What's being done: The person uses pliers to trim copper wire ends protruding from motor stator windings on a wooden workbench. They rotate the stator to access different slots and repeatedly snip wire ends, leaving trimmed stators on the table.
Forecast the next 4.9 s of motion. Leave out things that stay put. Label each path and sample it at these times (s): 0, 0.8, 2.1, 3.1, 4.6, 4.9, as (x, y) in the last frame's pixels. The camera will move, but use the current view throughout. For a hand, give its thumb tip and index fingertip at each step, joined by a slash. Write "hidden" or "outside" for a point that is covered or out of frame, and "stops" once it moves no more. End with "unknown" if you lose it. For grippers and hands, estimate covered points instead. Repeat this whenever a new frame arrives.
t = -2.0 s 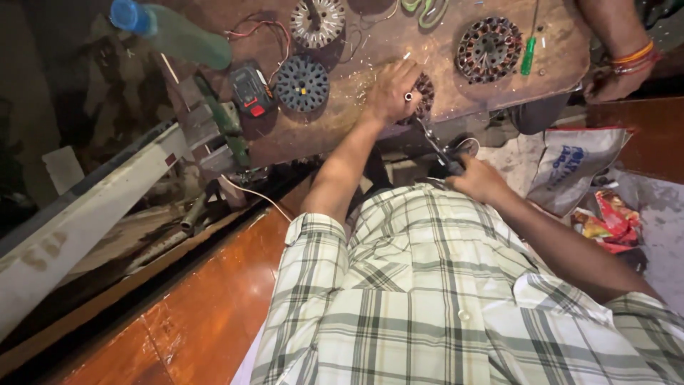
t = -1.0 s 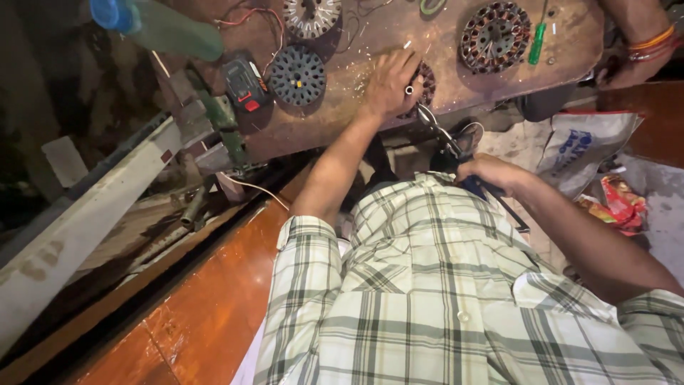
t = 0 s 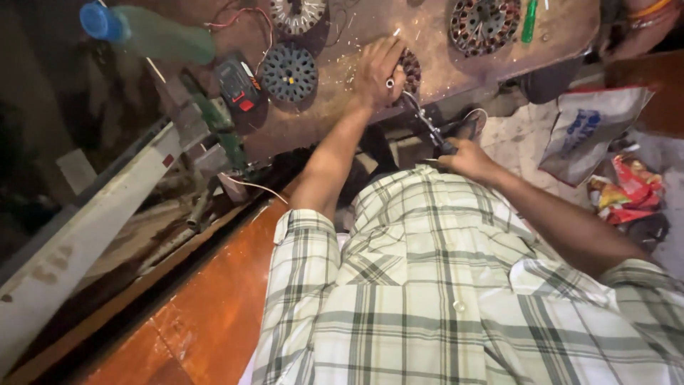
black-handled metal snips: (436, 136) (434, 139) (439, 126) (436, 127) (452, 151) (458, 140)
copper-wound motor stator: (397, 75) (394, 84) (386, 77) (388, 77) (379, 76) (379, 76)
left hand: (398, 78)/(400, 49) (395, 77)/(395, 49) (389, 76)/(392, 48) (390, 75)/(393, 45) (220, 216)/(146, 165) (212, 265)/(123, 219)
right hand: (441, 161)/(440, 154) (440, 161)/(444, 156) (450, 151)/(443, 150) (442, 149)/(443, 153) (457, 175)/(464, 157) (462, 167)/(466, 144)

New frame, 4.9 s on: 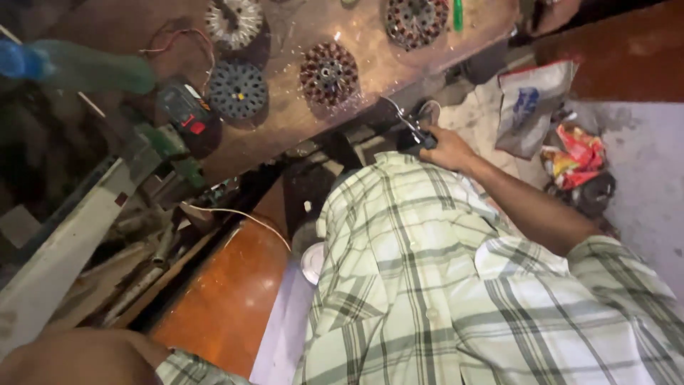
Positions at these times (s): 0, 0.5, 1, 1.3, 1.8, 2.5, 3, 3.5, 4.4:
black-handled metal snips: (416, 130) (414, 133) (417, 136) (420, 141) (450, 131) (445, 124) (406, 127) (399, 122) (393, 118)
copper-wound motor stator: (328, 74) (328, 74) (328, 74) (313, 75) (296, 17) (315, 17) stops
copper-wound motor stator: (416, 18) (416, 18) (416, 18) (416, 18) (416, 18) (380, 55) (371, 66) stops
left hand: (175, 304)/(58, 271) (256, 223)/(146, 185) (313, 113)/(231, 69) (339, 102)/(275, 58) (335, 29)/(262, 19) (389, 66)/(341, 40) (362, 86)/(352, 75) stops
right hand: (423, 156)/(423, 133) (421, 157)/(420, 130) (416, 156)/(421, 137) (418, 163)/(424, 145) (447, 156)/(449, 145) (451, 154)/(443, 126) (408, 157)/(398, 155) (396, 150)/(390, 148) (396, 148)/(400, 132)

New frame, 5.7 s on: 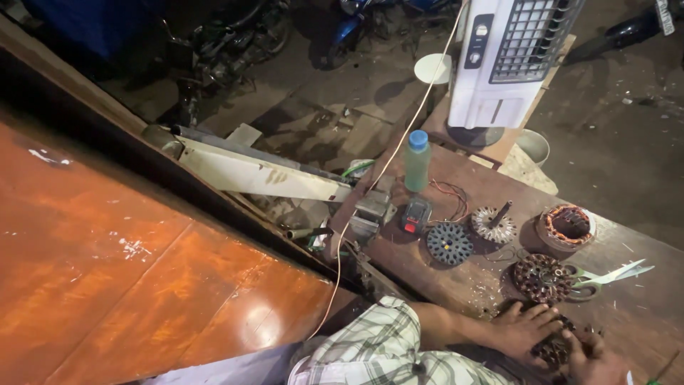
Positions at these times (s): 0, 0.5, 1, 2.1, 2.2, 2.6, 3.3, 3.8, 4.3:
black-handled metal snips: hidden hidden (604, 361) (615, 372) (615, 372) (615, 372) outside outside outside
copper-wound motor stator: (554, 346) (548, 347) (566, 329) (571, 330) (575, 335) (572, 332) (583, 332) (574, 324) (566, 317)
left hand: (547, 372)/(562, 323) (558, 326)/(563, 330) (509, 269)/(497, 257) (557, 358)/(572, 323) (567, 356)/(573, 322) (502, 248)/(506, 264) (590, 349)/(563, 297) (579, 317)/(585, 304) (575, 313)/(581, 301)
right hand: (566, 328)/(580, 334) (577, 345)/(579, 341) (587, 346)/(618, 337) (639, 334)/(624, 337) (638, 337)/(624, 339) (558, 358)/(573, 355) outside outside outside

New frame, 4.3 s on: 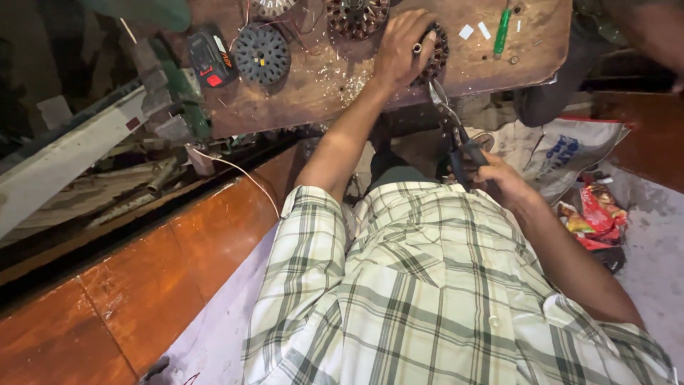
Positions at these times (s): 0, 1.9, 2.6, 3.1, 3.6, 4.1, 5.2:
copper-wound motor stator: (422, 52) (425, 44) (429, 35) (430, 41) (427, 41) stops
left hand: (432, 35)/(431, 16) (433, 26)/(440, 7) (433, 20)/outside (431, 25)/(436, 2) (429, 25)/outside (430, 21)/outside (429, 20)/(434, 5)
right hand: (479, 179)/(456, 157) (475, 165)/(458, 150) (475, 177)/(457, 163) (473, 167)/(453, 159) (456, 164)/(453, 147) (472, 170)/(450, 159) (472, 174)/(453, 160)

